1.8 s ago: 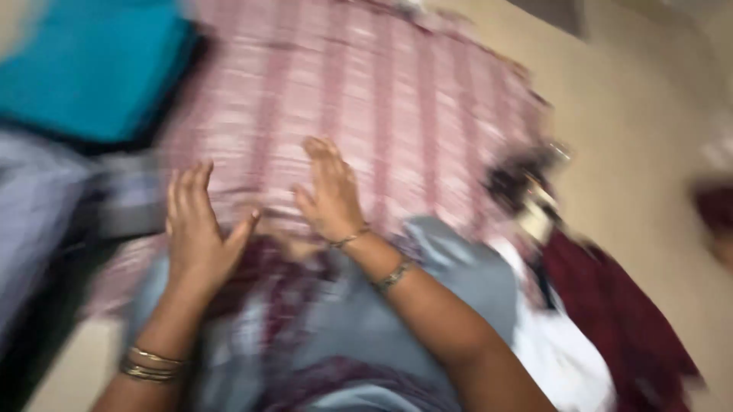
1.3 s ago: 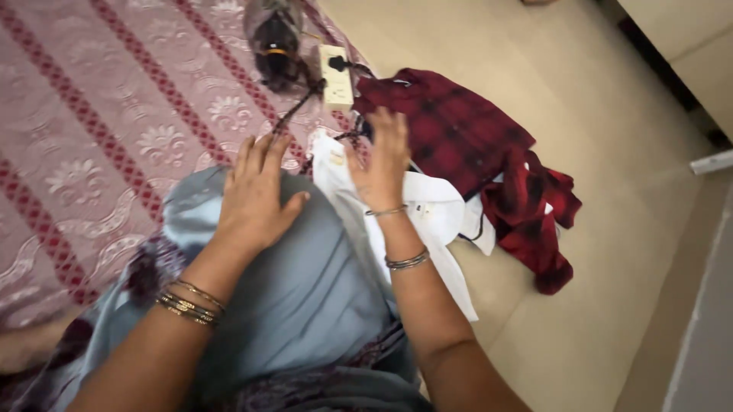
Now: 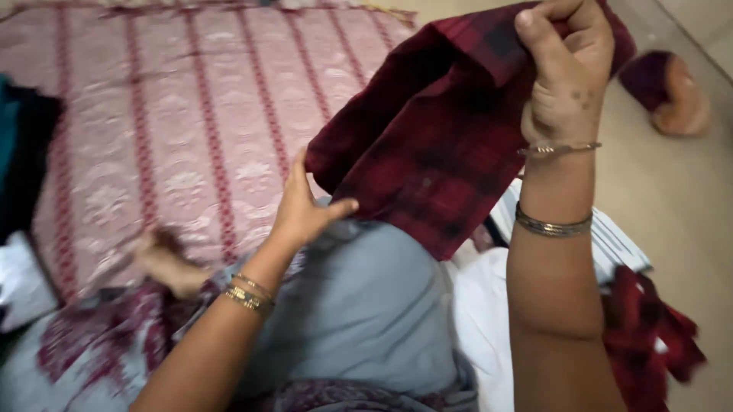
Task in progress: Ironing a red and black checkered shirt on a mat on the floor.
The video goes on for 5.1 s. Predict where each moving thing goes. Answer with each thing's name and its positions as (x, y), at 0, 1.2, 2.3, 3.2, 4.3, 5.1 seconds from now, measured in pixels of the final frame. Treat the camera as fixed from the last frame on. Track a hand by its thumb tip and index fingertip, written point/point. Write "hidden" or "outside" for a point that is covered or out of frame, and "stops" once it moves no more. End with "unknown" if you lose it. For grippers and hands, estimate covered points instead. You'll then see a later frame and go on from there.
red and black checkered shirt: (441, 132) (233, 171) (224, 168) (214, 148) (217, 167) (202, 146)
left hand: (355, 208)/(306, 146) (200, 225)/(164, 217) (178, 195)/(143, 182) (112, 204)/(62, 199) (153, 140)/(146, 142) (198, 198)/(192, 170)
right hand: (523, 18)/(540, 17) (261, 259)/(230, 212) (271, 131)/(278, 132) (351, 166)/(346, 143) (351, 133)/(352, 131) (309, 176)/(304, 139)

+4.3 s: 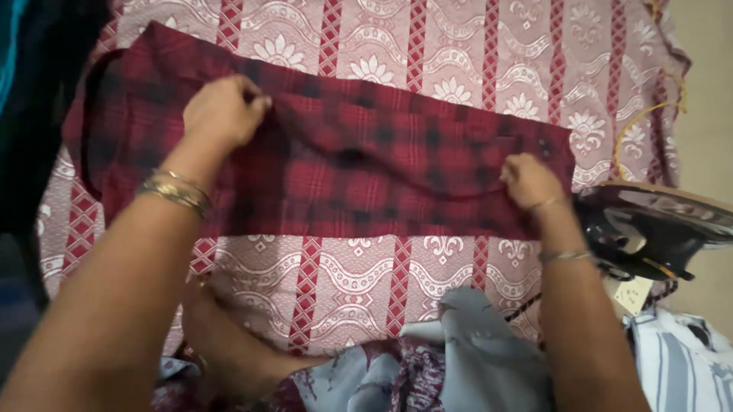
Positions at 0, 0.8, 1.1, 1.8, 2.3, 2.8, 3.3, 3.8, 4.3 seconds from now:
red and black checkered shirt: (326, 154) (327, 131) (326, 137) (355, 151) (354, 155) (352, 179) (342, 189) (323, 159) (328, 171)
left hand: (267, 100)/(254, 95) (299, 205)/(305, 165) (311, 210)/(315, 180) (335, 249)/(331, 239) (336, 326)/(327, 283) (316, 343)/(313, 325) (293, 363)/(300, 298) (277, 175)/(238, 142) (315, 225)/(300, 187)
right hand: (507, 174)/(507, 171) (448, 230)/(461, 175) (465, 222)/(475, 199) (493, 266)/(488, 256) (476, 261)/(488, 232) (496, 272)/(497, 264) (491, 284)/(492, 282) (344, 181)/(366, 140) (518, 237)/(529, 230)

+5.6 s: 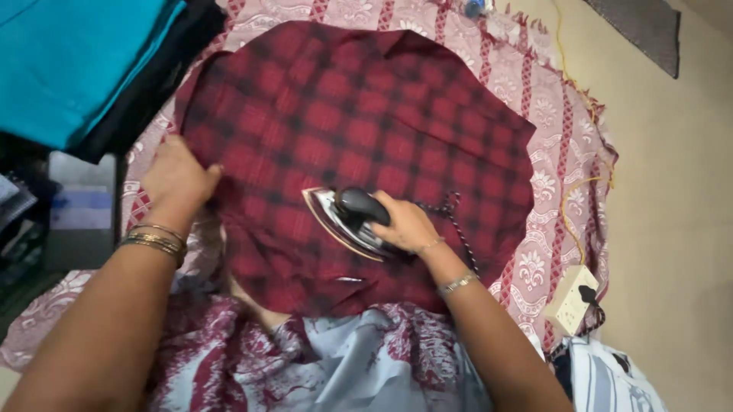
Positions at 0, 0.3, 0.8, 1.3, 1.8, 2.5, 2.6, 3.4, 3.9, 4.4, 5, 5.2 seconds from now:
red and black checkered shirt: (355, 154) (366, 145) (374, 144) (370, 141) (359, 155) (371, 147) (373, 142) (362, 137) (362, 142) (374, 142) stops
black and chrome iron: (353, 221) (269, 148) (260, 84) (327, 194) (344, 95) (424, 226) (426, 222) (446, 116) (465, 227) (490, 139) (515, 243) (513, 269)
left hand: (227, 175)/(187, 150) (231, 177)/(207, 177) (228, 182)/(211, 185) (267, 162)/(245, 118) (293, 203)/(275, 134) (315, 187)/(285, 126) (348, 174)/(313, 127) (368, 192)/(342, 150) (369, 195)/(345, 153) (373, 194)/(350, 152) (370, 193)/(348, 152) (368, 199)/(350, 159)
right hand: (372, 227)/(373, 199) (287, 154)/(300, 131) (277, 81)/(293, 57) (346, 200)/(362, 180) (357, 89)/(372, 74) (446, 237)/(452, 220) (446, 232)/(454, 216) (459, 113)/(479, 99) (483, 239)/(492, 225) (504, 140)/(523, 129) (524, 244)/(547, 244) (523, 277)/(543, 274)

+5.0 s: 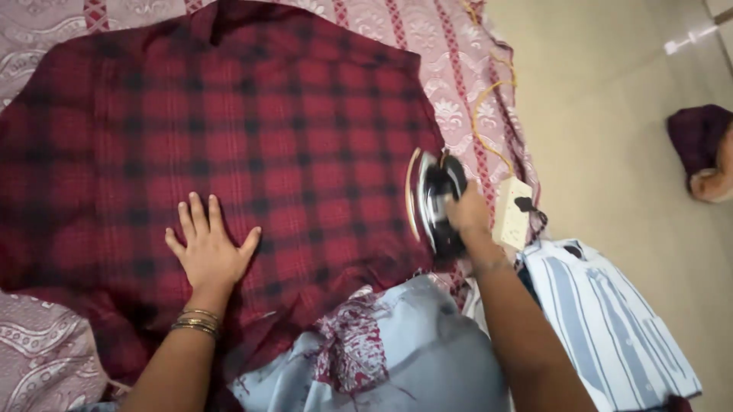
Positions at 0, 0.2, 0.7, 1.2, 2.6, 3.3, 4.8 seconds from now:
red and black checkered shirt: (223, 172) (232, 170) (250, 161) (232, 165) (244, 175) (248, 180) (249, 162)
black and chrome iron: (438, 204) (444, 232) (444, 139) (436, 197) (385, 208) (318, 115) (234, 228)
left hand: (258, 229)/(209, 195) (259, 236)/(216, 201) (268, 240)/(237, 201) (268, 242)/(236, 200) (191, 203)/(126, 178) (192, 206)/(126, 179) (137, 258)/(26, 188)
right hand: (448, 197)/(470, 187) (460, 233)/(477, 220) (461, 129)/(476, 122) (449, 194)/(464, 184) (396, 203)/(411, 171) (321, 103)/(341, 64) (274, 222)/(242, 190)

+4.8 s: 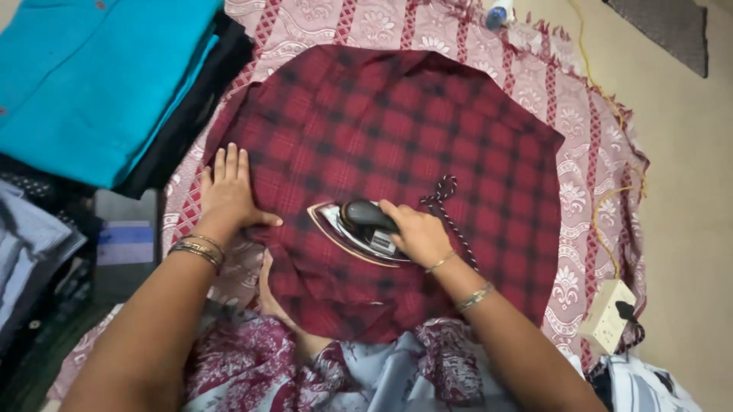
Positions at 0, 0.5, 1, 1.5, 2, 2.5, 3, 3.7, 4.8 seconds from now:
red and black checkered shirt: (389, 183) (384, 192) (379, 199) (363, 183) (355, 173) (364, 175) (378, 174) (384, 184) (382, 186)
black and chrome iron: (361, 230) (323, 109) (356, 156) (401, 174) (449, 155) (508, 247) (510, 208) (552, 349) (615, 316)
left hand: (279, 225)/(239, 147) (277, 232)/(237, 153) (274, 236)/(234, 154) (366, 199)/(330, 163) (368, 202)/(334, 164) (367, 204)/(336, 166) (368, 199)/(336, 162) (344, 308)/(336, 252) (312, 291)/(313, 270)
right hand: (392, 238)/(381, 202) (341, 107)/(354, 76) (372, 156)/(388, 125) (419, 176)/(436, 152) (462, 153)/(488, 130) (529, 256)/(549, 235) (525, 214)/(547, 199) (561, 344)/(574, 344) (598, 331)/(623, 331)

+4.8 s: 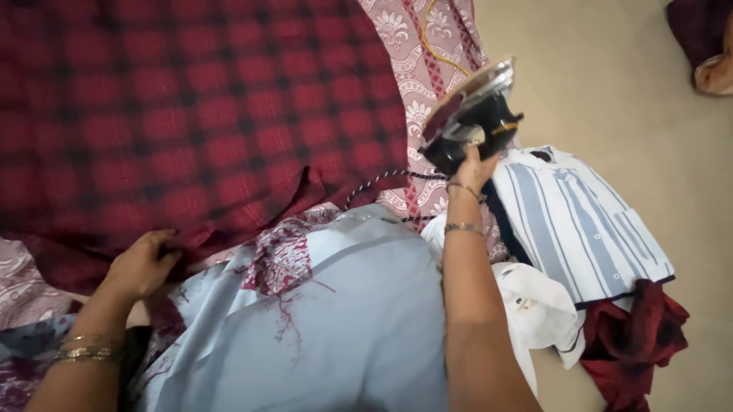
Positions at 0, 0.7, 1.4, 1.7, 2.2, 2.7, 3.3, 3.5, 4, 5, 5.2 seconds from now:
red and black checkered shirt: (189, 114) (176, 108) (147, 121) (156, 111) (162, 128) (164, 108) (149, 70) (152, 76) (142, 91) (113, 96) (107, 87)
black and chrome iron: (472, 120) (472, 133) (460, 136) stops
left hand: (179, 255)/(174, 235) (168, 221)/(160, 204) (105, 201)/(101, 189) (135, 194)/(151, 204) (80, 187)/(107, 179) (77, 176)/(114, 172) (40, 58)/outside (14, 134)/outside outside (86, 133)/(54, 99) (182, 147)/(150, 113)
right hand: (469, 143)/(491, 131) (455, 166)/(453, 166) (363, 199)/(369, 180) (343, 171)/(337, 163) (394, 197)/(398, 189) (376, 181)/(367, 166) (368, 102)/(376, 95) (372, 102)/(384, 92) (366, 86)/(376, 83) (263, 69)/(271, 53) (184, 149)/(171, 118)

